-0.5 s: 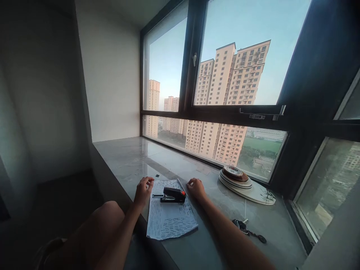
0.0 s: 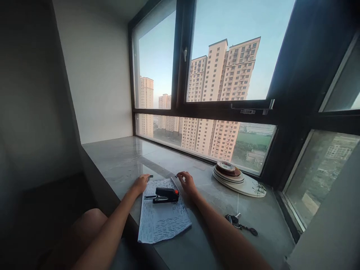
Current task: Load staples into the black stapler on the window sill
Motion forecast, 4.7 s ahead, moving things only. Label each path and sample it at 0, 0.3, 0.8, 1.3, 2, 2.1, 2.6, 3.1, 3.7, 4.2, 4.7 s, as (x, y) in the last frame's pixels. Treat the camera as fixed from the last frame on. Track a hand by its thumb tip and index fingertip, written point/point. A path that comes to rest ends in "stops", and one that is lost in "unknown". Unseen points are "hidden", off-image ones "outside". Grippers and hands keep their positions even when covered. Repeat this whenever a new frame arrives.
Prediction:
black stapler with orange button: (166, 195) (164, 195) (164, 194) (164, 194) (164, 194) (165, 195) (164, 192) (168, 199) (183, 205) stops
short strip of staples: (151, 176) (150, 179) (147, 184) (152, 191) hidden hidden hidden hidden hidden hidden hidden
short strip of staples: (176, 176) (176, 177) (176, 177) (176, 177) (176, 177) (176, 177) (176, 177) (176, 177) (176, 178) (154, 177) (153, 177)
left hand: (147, 179)/(151, 175) (150, 179)/(154, 177) (147, 186)/(149, 183) (152, 191)/(155, 190) (153, 196)/(155, 193) (152, 197)/(154, 194) (150, 204)/(150, 189) (142, 194)/(142, 189) (140, 196)/(141, 193) (134, 196)/(136, 192) (147, 197)/(154, 192)
right hand: (179, 175)/(176, 176) (165, 200)/(166, 195) (165, 198)/(170, 195) (164, 200)/(171, 196) (164, 200)/(171, 196) (165, 200)/(171, 196) (164, 197)/(169, 195) (171, 205)/(170, 201) (178, 186)/(176, 178) (155, 182)/(154, 176) (175, 183)/(175, 177)

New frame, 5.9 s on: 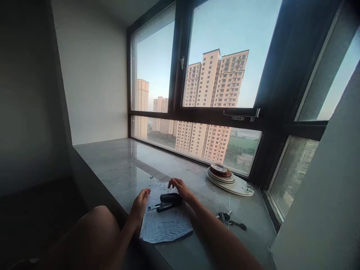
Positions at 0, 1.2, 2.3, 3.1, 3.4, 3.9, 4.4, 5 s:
black stapler with orange button: (170, 202) (161, 192) (165, 202) (165, 202) (165, 202) (164, 199) stops
short strip of staples: (151, 177) (151, 177) (151, 177) (151, 177) (153, 176) (152, 183) (151, 192) hidden
left hand: (149, 190)/(151, 189) (137, 190)/(143, 188) (153, 193)/(151, 186) (143, 181)/(147, 181) (150, 180)/(155, 176) (147, 180)/(148, 181) (152, 194)/(150, 192) (154, 200)/(154, 196)
right hand: (172, 179)/(169, 188) (156, 197)/(146, 196) (146, 203)/(144, 198) (177, 183)/(174, 181) (176, 179)/(173, 179) (171, 201)/(164, 194) stops

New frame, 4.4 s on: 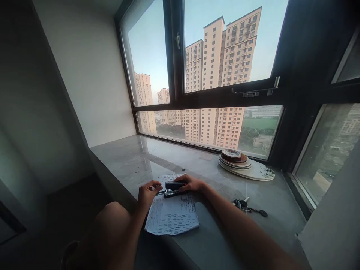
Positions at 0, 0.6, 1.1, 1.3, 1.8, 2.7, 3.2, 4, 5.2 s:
black stapler with orange button: (175, 188) (174, 189) (174, 189) (174, 188) (172, 190) (192, 189) (192, 189) (192, 189) hidden
short strip of staples: (183, 170) (183, 170) (183, 170) (183, 170) (183, 170) (183, 170) (182, 171) (161, 170) (161, 170)
left hand: (162, 187)/(160, 185) (165, 192)/(165, 189) (163, 196)/(166, 191) (158, 194)/(162, 187) (164, 195)/(165, 183) (155, 193)/(159, 196) (157, 194)/(160, 197) (151, 192)/(156, 195) (158, 186)/(162, 182)
right hand: (180, 192)/(173, 186) (180, 191)/(173, 186) (179, 191)/(172, 186) (179, 191)/(173, 185) (177, 192)/(170, 187) (185, 177)/(191, 178) (186, 177)/(182, 171) (172, 182)/(169, 172) unknown

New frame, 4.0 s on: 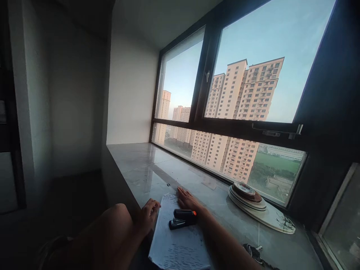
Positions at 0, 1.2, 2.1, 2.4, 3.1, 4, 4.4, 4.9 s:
black stapler with orange button: (183, 218) hidden (182, 210) (178, 199) (173, 198) (180, 210) stops
short strip of staples: hidden hidden hidden hidden hidden (175, 195) (198, 196) (193, 189)
left hand: (159, 203)/(162, 209) (165, 200)/(169, 197) (163, 195)/(165, 196) unknown

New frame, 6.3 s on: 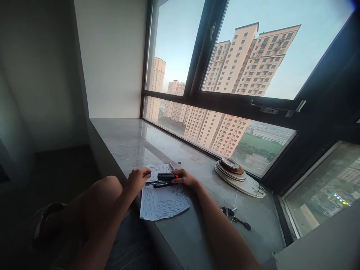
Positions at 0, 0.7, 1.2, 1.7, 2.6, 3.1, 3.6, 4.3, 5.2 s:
black stapler with orange button: (166, 180) (167, 179) (168, 179) (169, 181) (185, 185) (185, 185) (185, 185) (185, 185) (178, 184)
short strip of staples: (179, 163) (179, 163) (179, 163) (179, 163) (179, 163) (175, 161) (155, 161) stops
left hand: (152, 175)/(154, 171) (155, 182)/(157, 180) (153, 184)/(156, 182) (154, 186)/(157, 181) (146, 174)/(152, 174) (146, 173)/(151, 174) (138, 168)/(141, 172) (157, 173)/(163, 172) (155, 179)/(160, 174)

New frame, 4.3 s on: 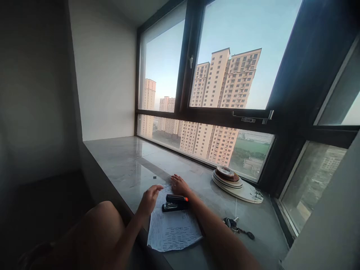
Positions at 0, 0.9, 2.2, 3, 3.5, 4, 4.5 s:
black stapler with orange button: (175, 202) (172, 200) (167, 189) (166, 187) (170, 197) stops
short strip of staples: hidden hidden hidden hidden (156, 192) (172, 188) (183, 185)
left hand: (158, 192)/(163, 190) (156, 199)/(160, 193) (147, 189)/(148, 185) (144, 191)/(146, 188) (157, 194)/(158, 198) (168, 190)/(167, 199) (150, 178)/(152, 175)
right hand: (173, 185)/(170, 179) (182, 196)/(177, 192) (169, 197)/(166, 188) (169, 191)/(166, 185) (169, 200)/(164, 186) (169, 195)/(168, 191) (186, 185)/(184, 185)

